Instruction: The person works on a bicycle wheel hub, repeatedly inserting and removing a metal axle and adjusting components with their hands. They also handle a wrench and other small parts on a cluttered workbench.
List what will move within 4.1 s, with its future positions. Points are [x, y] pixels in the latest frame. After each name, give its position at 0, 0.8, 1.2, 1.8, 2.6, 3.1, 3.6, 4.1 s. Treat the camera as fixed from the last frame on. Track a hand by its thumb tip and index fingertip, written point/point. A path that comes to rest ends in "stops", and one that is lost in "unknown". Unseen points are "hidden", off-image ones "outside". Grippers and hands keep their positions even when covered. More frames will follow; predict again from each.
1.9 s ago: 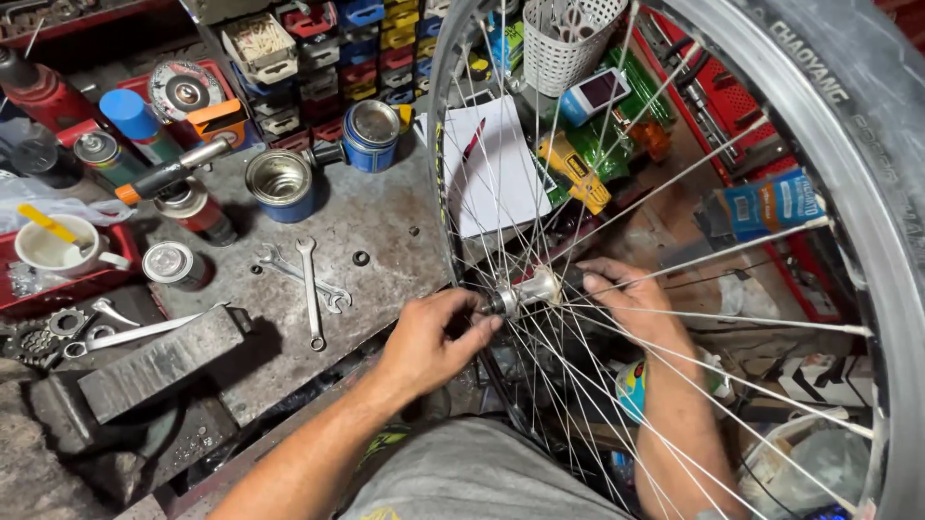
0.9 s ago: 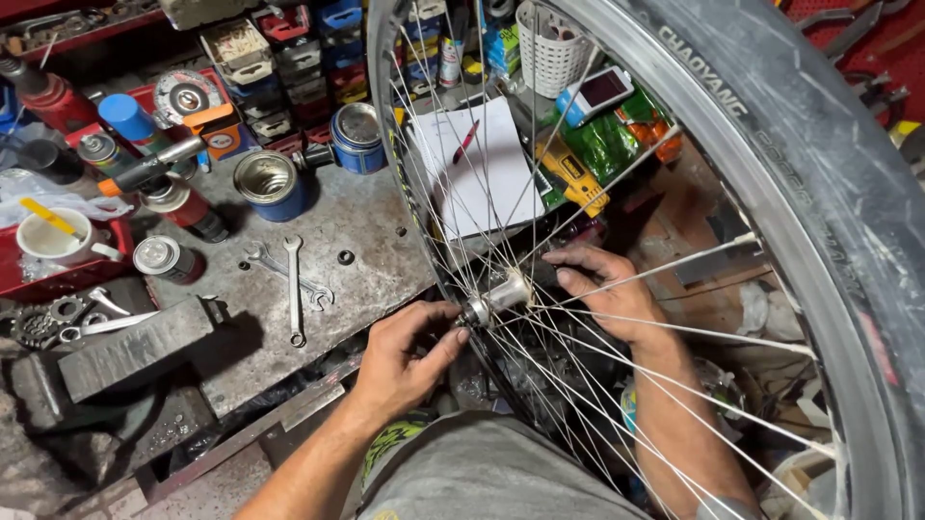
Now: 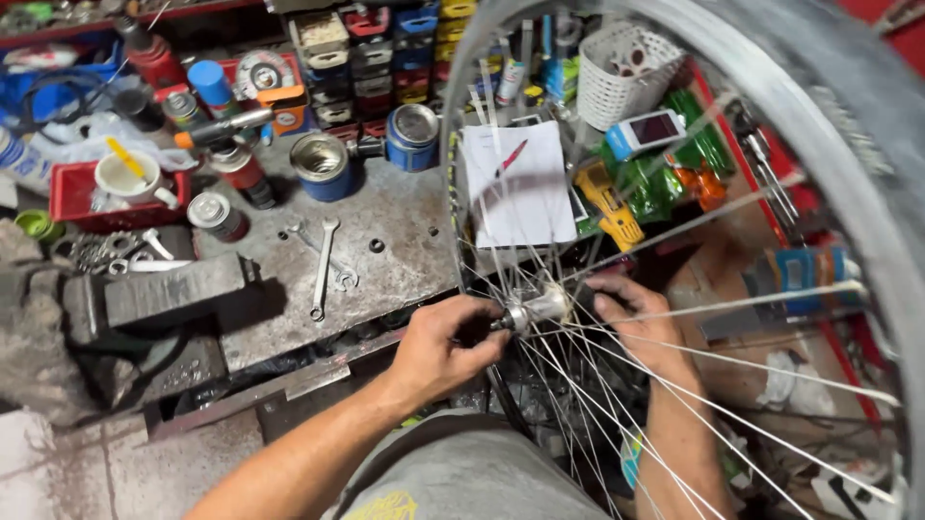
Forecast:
spoked bicycle wheel: [541, 308] [549, 328] [533, 332] [501, 306] [502, 305] [504, 304] [506, 307] [518, 303]
black ring spacer: [376, 246] hidden hidden [427, 281] [431, 288] [434, 292] [453, 305] hidden
left hand: [505, 336]/[501, 316] [417, 253]/[421, 241] [388, 262]/[390, 244] [435, 306]/[441, 290] [444, 316]/[446, 283] [452, 313]/[452, 290] [452, 325]/[449, 312] [471, 320]/[461, 305]
right hand: [596, 300]/[588, 284] [605, 328]/[603, 313] [585, 340]/[590, 326] [568, 323]/[571, 310] [567, 316]/[568, 301] [569, 312]/[570, 298] [566, 308]/[566, 292] [575, 313]/[576, 298]

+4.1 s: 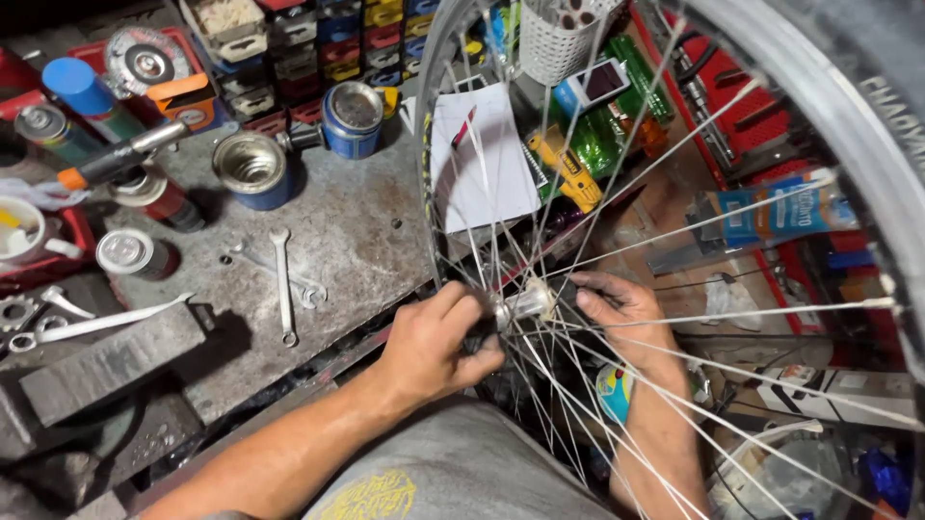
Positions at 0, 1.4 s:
left hand: [492, 338]/[478, 324] [513, 350]/[498, 329]
right hand: [575, 298]/[572, 282] [584, 282]/[577, 264]

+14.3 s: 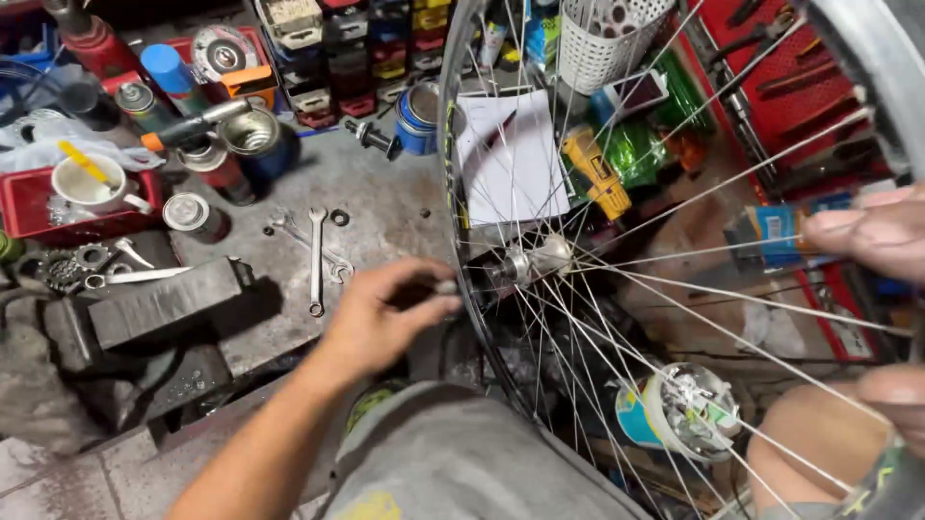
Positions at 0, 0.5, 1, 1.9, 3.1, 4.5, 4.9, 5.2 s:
spoked bicycle wheel: [541, 260] [538, 269] [528, 259] [531, 282] [522, 281] [532, 285] [539, 277] [540, 273]
small metal axle nut: [447, 287] [492, 284] [452, 269] hidden hidden hidden hidden hidden
left hand: [458, 305]/[452, 280] [494, 299]/[489, 277] [466, 282]/[455, 260] [495, 289]/[487, 286] [480, 278]/[471, 301] [487, 293]/[494, 288] [489, 274]/[496, 280] [490, 269]/[497, 276]

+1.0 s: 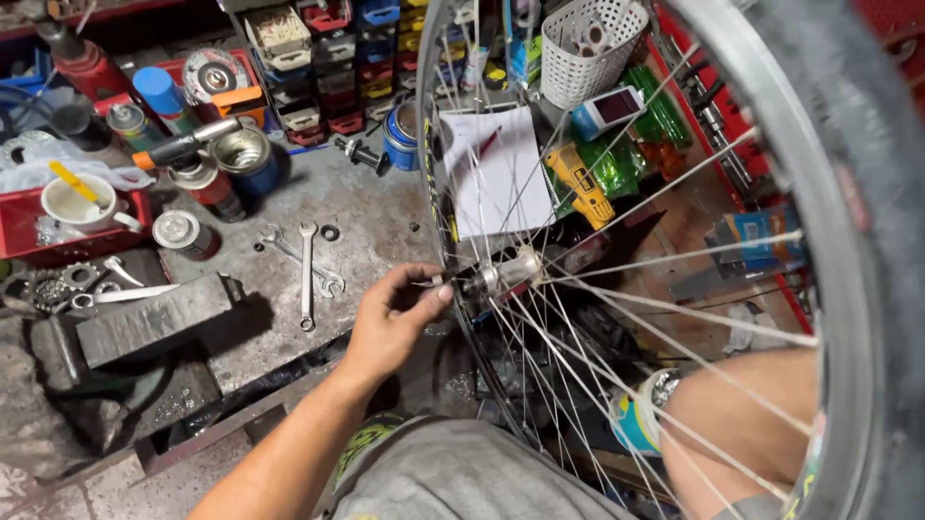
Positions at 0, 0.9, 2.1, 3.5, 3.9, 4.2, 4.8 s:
spoked bicycle wheel: [513, 270] [514, 291] [505, 291] [515, 294] [522, 286] [523, 282] [516, 286]
left hand: [449, 292]/[440, 271] [479, 298]/[471, 296] [463, 288]/[456, 311] [471, 303]/[478, 298] [472, 283]/[480, 290] [473, 279]/[481, 286] [465, 293]/[466, 287]
right hand: [890, 220]/[856, 197] [559, 254]/[559, 278] [559, 254]/[558, 280] [560, 261]/[568, 256] [568, 255]/[567, 252] [567, 253]/[568, 251] [567, 252]/[567, 275]

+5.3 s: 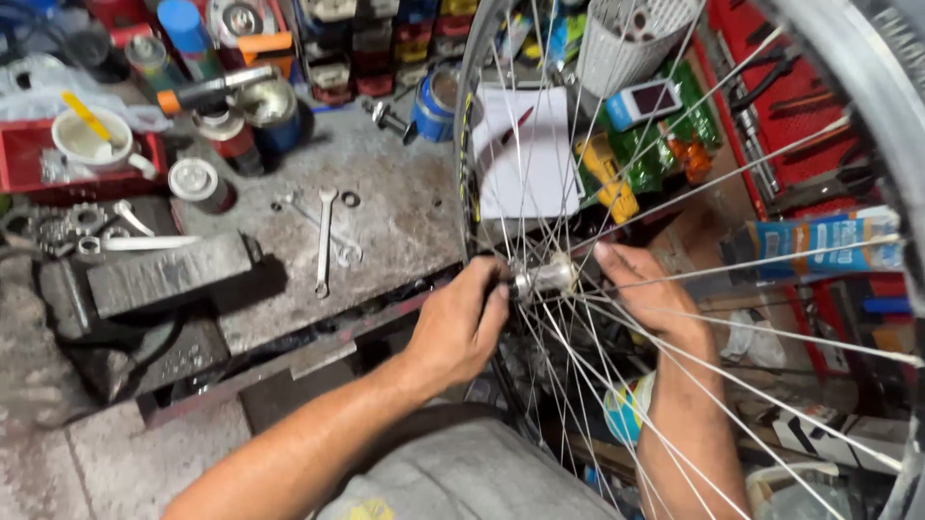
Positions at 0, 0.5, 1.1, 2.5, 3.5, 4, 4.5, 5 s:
left hand: [503, 291]/[510, 277] [488, 273]/[494, 271] [504, 290]/[506, 279] [385, 246]/[375, 232] [375, 258]/[378, 237] [394, 269]/[390, 261] [491, 298]/[497, 303] [393, 241]/[393, 251]

